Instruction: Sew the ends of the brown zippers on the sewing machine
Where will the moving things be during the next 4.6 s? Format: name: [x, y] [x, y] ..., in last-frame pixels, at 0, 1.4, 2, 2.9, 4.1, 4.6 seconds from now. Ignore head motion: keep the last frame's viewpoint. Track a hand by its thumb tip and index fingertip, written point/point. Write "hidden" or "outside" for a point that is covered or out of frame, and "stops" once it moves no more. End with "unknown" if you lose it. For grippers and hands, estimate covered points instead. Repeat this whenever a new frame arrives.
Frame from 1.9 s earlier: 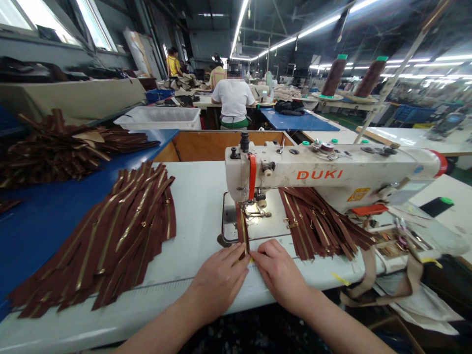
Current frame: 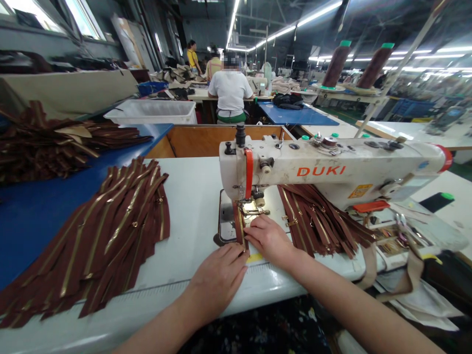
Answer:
brown zipper with gold teeth: [240, 223] [238, 210] [237, 207] [238, 208] [232, 243] [199, 261]
left hand: [244, 266]/[254, 256] [242, 238]/[247, 231] [238, 227]/[243, 219] [236, 218]/[242, 214] [240, 253]/[245, 249] unknown
right hand: [246, 236]/[246, 237] [243, 222]/[245, 223] [244, 221]/[244, 223] [246, 220]/[246, 223] [250, 248]/[250, 253] [233, 241]/[233, 244]

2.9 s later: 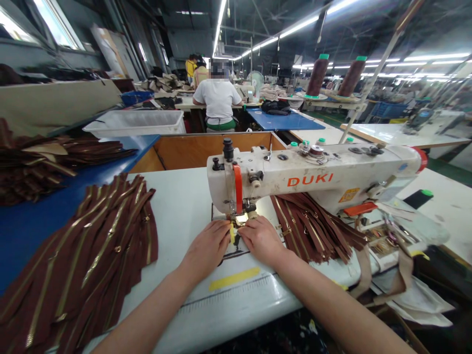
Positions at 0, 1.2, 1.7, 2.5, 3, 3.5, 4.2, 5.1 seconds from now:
brown zipper with gold teeth: [231, 221] [226, 262] [192, 284] [143, 311] [128, 330] [129, 327] [136, 326] [234, 304]
left hand: [230, 232]/[235, 226] [235, 271]/[240, 266] unknown
right hand: [240, 233]/[240, 236] [245, 265]/[245, 270] [228, 258]/[228, 261] [232, 241]/[228, 245] [237, 247]/[232, 251] [237, 243]/[236, 248] [238, 243]/[238, 248] [236, 239]/[236, 242]

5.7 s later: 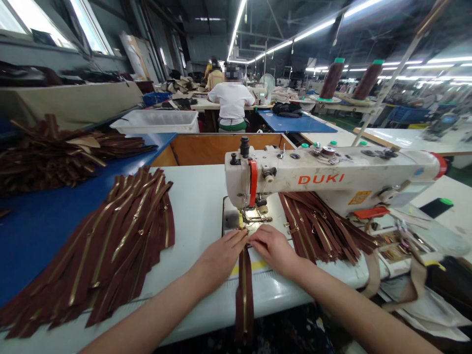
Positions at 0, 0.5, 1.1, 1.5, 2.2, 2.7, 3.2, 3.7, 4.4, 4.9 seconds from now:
brown zipper with gold teeth: [245, 290] [249, 288] [251, 286] [251, 287] [250, 284] [252, 282] [254, 275] [255, 270] [252, 280] [252, 284]
left hand: [235, 249]/[248, 240] [237, 239]/[247, 231] [240, 235]/[248, 226] [239, 238]/[250, 229] [239, 237]/[250, 228] [245, 276]/[257, 260] [252, 283]/[264, 267] [251, 284]/[264, 274] [245, 258]/[254, 255] [246, 258]/[255, 253]
right hand: [251, 239]/[248, 243] [249, 241]/[250, 243] [250, 237]/[250, 239] [250, 236]/[249, 237] [250, 234]/[250, 235] [258, 249]/[252, 253] [260, 257]/[253, 264] [258, 260]/[252, 266] [255, 267]/[253, 264] [260, 265]/[254, 258]

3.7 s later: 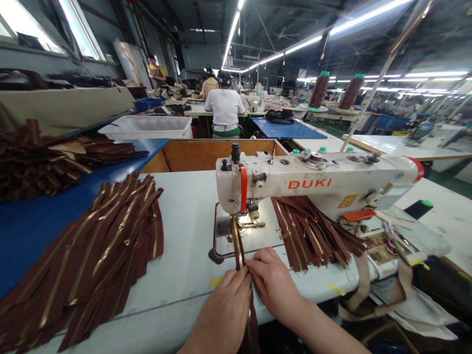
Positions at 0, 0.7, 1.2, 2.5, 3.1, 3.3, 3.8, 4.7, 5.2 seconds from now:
brown zipper with gold teeth: [247, 279] [244, 289] [244, 294] [243, 291] [238, 281] [233, 267] [233, 264] hidden hidden
left hand: [244, 294]/[257, 283] [238, 266]/[247, 264] [238, 267]/[248, 261] [237, 262]/[245, 257] [234, 243]/[240, 237] [235, 242]/[241, 235] [239, 242]/[241, 233] unknown
right hand: [251, 268]/[245, 275] [248, 276]/[246, 273] [253, 273]/[246, 266] [251, 268]/[246, 264] [244, 242]/[242, 241] [243, 238]/[241, 236] [245, 239]/[244, 240] [257, 255]/[252, 257] [332, 231]/[329, 221]

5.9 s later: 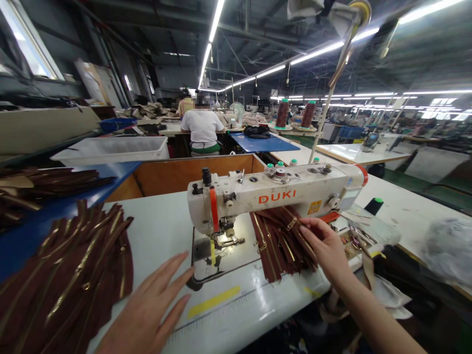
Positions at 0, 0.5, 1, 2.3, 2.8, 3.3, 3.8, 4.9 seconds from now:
brown zipper with gold teeth: [292, 225] [258, 275] [245, 292] [251, 313] [196, 315] [209, 262] stops
left hand: [183, 300]/[195, 274] [251, 295]/[254, 303] [254, 318]/[255, 318] [234, 335]/[243, 309] [183, 265]/[191, 269] [203, 228]/[201, 221] [209, 268]/[216, 256] [210, 270]/[218, 258]
right hand: [301, 229]/[300, 224] [237, 340]/[228, 353] [263, 306]/[256, 301] [246, 283]/[240, 295] [202, 327]/[203, 345] [219, 270]/[221, 276] [218, 270]/[221, 277] [219, 267]/[215, 272]

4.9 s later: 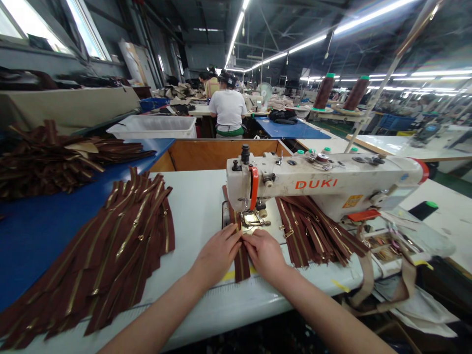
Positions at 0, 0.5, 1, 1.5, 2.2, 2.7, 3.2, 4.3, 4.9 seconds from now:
left hand: [238, 242]/[244, 233] [239, 242]/[245, 233] [240, 239]/[245, 230] [240, 239]/[244, 231] [245, 239]/[248, 229] [245, 237]/[248, 229] [246, 248]/[248, 234] [245, 243]/[246, 230] [247, 262]/[248, 247]
right hand: [246, 241]/[241, 244] [247, 241]/[243, 244] [244, 215]/[242, 215] [239, 218]/[240, 216] [245, 215]/[242, 217] [244, 216]/[243, 216] [244, 216]/[241, 213] [241, 214]/[240, 215] [265, 233]/[258, 232]

